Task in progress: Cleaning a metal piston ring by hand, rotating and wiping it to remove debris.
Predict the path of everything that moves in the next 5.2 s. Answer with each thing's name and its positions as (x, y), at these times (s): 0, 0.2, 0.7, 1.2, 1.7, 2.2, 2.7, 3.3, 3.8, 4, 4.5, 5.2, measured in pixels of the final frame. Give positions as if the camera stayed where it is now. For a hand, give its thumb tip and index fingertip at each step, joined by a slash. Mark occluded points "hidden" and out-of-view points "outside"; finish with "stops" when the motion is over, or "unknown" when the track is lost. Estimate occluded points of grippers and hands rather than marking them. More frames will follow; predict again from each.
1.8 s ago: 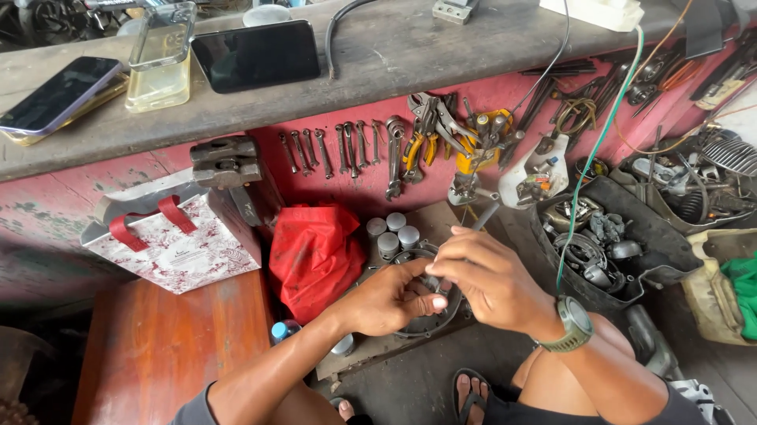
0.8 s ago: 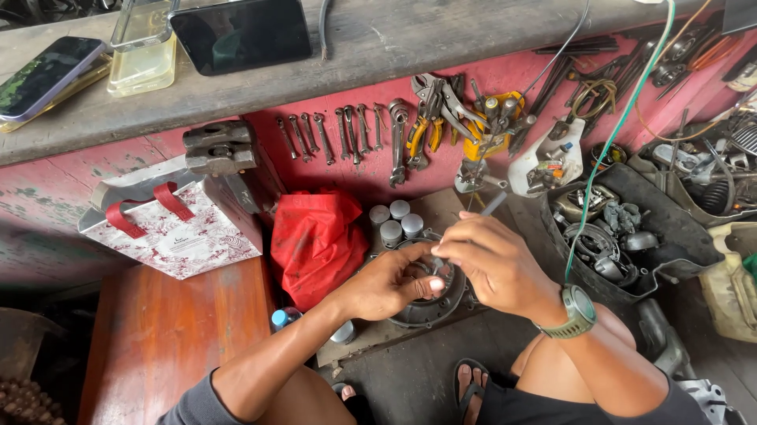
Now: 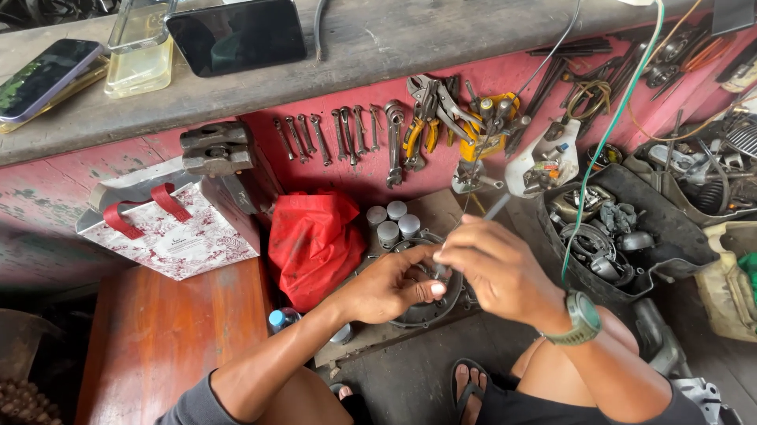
slim grey metal file: (493, 210) (488, 214) (491, 211) (500, 218) (498, 212) (496, 211) (491, 218) (492, 215) (491, 217) (483, 222) (486, 219) (491, 216)
right hand: (450, 260)/(435, 261) (446, 269)/(433, 271) (451, 262)/(434, 265) (458, 256)/(447, 251) (456, 249)/(441, 250) (454, 252)/(440, 251) (456, 263)/(441, 263) (457, 258)/(444, 259) (453, 266)/(439, 269) (451, 276)/(435, 278) (452, 270)/(438, 268) (455, 255)/(441, 254)

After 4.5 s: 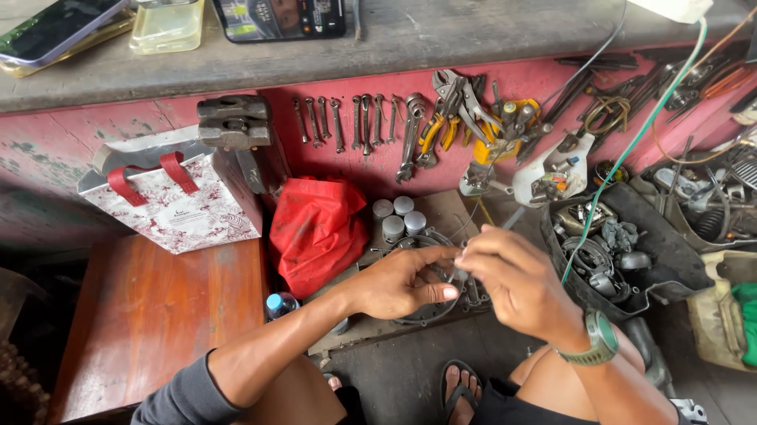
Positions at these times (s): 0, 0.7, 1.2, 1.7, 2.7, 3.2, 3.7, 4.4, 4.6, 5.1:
slim grey metal file: (511, 221) (517, 218) (525, 215) (525, 214) (531, 215) (528, 214) (528, 213) (523, 213) (518, 215) (516, 216)
right hand: (470, 268)/(456, 266) (475, 254)/(461, 252) (479, 255)/(463, 255) (478, 258)/(460, 260) (479, 257)/(461, 258) (478, 261)/(456, 267) (478, 261)/(456, 264) (475, 263)/(456, 268) (468, 271)/(449, 276) (464, 270)/(445, 273)

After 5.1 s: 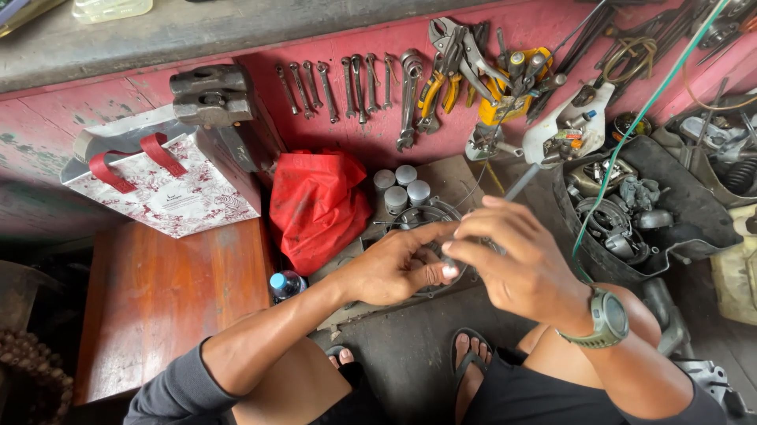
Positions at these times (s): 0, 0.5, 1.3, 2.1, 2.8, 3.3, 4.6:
thin metal piston ring: (447, 251) (450, 247) (456, 241) stops
slim grey metal file: (520, 184) (530, 179) (541, 175) (539, 177) (530, 180) (539, 178) (544, 174)
left hand: (449, 274)/(464, 229) (456, 267)/(469, 226) (459, 263)/(475, 220) stops
right hand: (465, 245)/(443, 250) (477, 231)/(455, 234) (484, 221)/(467, 222) (484, 230)/(462, 232) (475, 240)/(456, 246) (485, 234)/(463, 237) (487, 229)/(462, 233)

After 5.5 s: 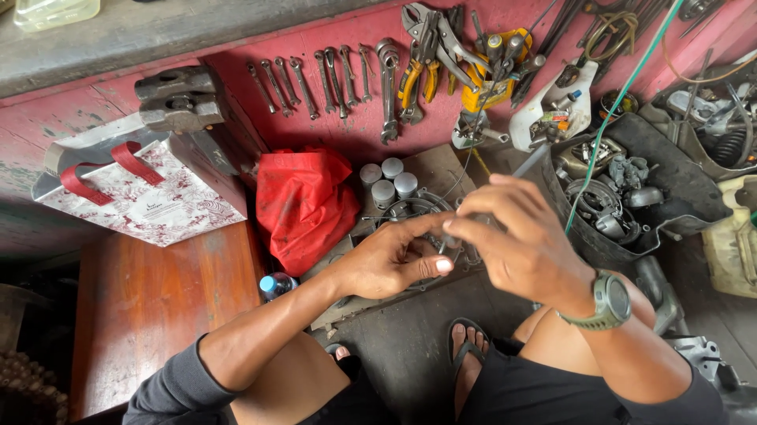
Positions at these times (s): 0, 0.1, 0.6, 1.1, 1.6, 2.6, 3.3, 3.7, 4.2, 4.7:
slim grey metal file: (528, 165) (516, 171) (519, 170) (525, 167) (527, 166) (512, 176) (528, 170) (523, 174) (512, 181) (517, 178)
left hand: (448, 266)/(462, 215) (450, 268)/(463, 214) (450, 268)/(465, 215) (450, 267)/(463, 213) (455, 270)/(468, 216) (451, 268)/(466, 213) (455, 277)/(472, 224) (455, 282)/(472, 218) (453, 276)/(471, 214) (455, 275)/(473, 214)
right hand: (470, 225)/(445, 230) (460, 240)/(438, 248) (460, 238)/(443, 242) (465, 229)/(445, 234) (470, 222)/(451, 223) (457, 249)/(441, 256) (472, 228)/(447, 229) (467, 237)/(442, 241) (457, 252)/(438, 255) (456, 248)/(439, 253)

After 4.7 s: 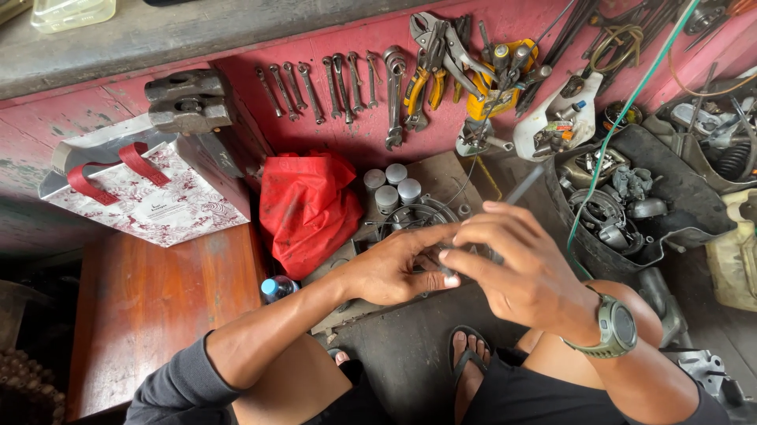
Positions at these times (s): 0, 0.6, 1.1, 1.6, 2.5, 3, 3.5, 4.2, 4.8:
thin metal piston ring: (448, 256) (450, 255) (460, 228) (435, 203) (396, 218) (384, 220) (395, 220) (418, 229) (424, 230)
slim grey metal file: (524, 187) (529, 185) (550, 169) (525, 158) (418, 242) (394, 245) (413, 239) (418, 233) (442, 221)
left hand: (460, 283)/(478, 222) (464, 280)/(483, 221) (454, 234)/(482, 208) (415, 180)/(456, 184) (355, 219)/(402, 184) (352, 228)/(382, 184) (400, 237)/(396, 191) (437, 252)/(388, 184) (444, 253)/(398, 186)
right hand: (461, 256)/(444, 260) (466, 254)/(449, 259) (487, 225)/(463, 223) (471, 213)/(452, 198) (434, 243)/(419, 227) (403, 247)/(391, 233) (412, 243)/(402, 232) (418, 239)/(415, 222) (436, 218)/(440, 206)

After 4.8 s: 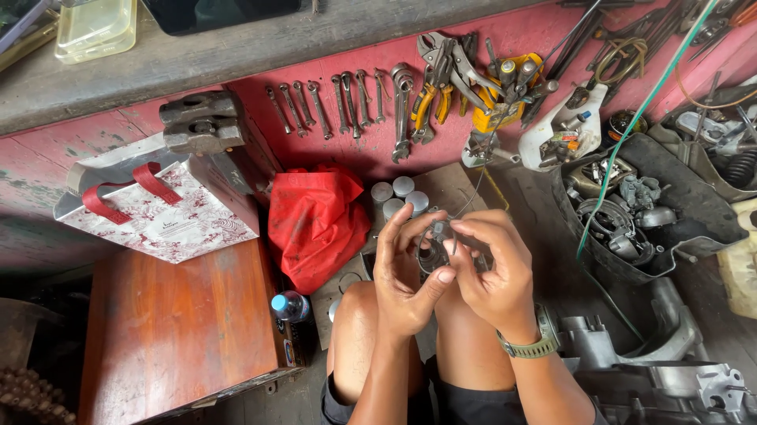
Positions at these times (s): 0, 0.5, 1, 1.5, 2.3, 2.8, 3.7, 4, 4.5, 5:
slim grey metal file: (454, 238) (458, 238) (461, 239) (448, 258) (441, 262) stops
left hand: (458, 271)/(409, 203) (461, 279)/(418, 206) (461, 284)/(444, 217) (451, 275)/(430, 219) (455, 277)/(425, 225) (458, 278)/(426, 228) (457, 284)/(426, 223) stops
right hand: (449, 236)/(452, 224) (456, 236)/(461, 230) (460, 239)/(467, 231) (433, 258)/(439, 247) (431, 260)/(425, 253) (431, 255)/(427, 249) (429, 253)/(426, 244) stops

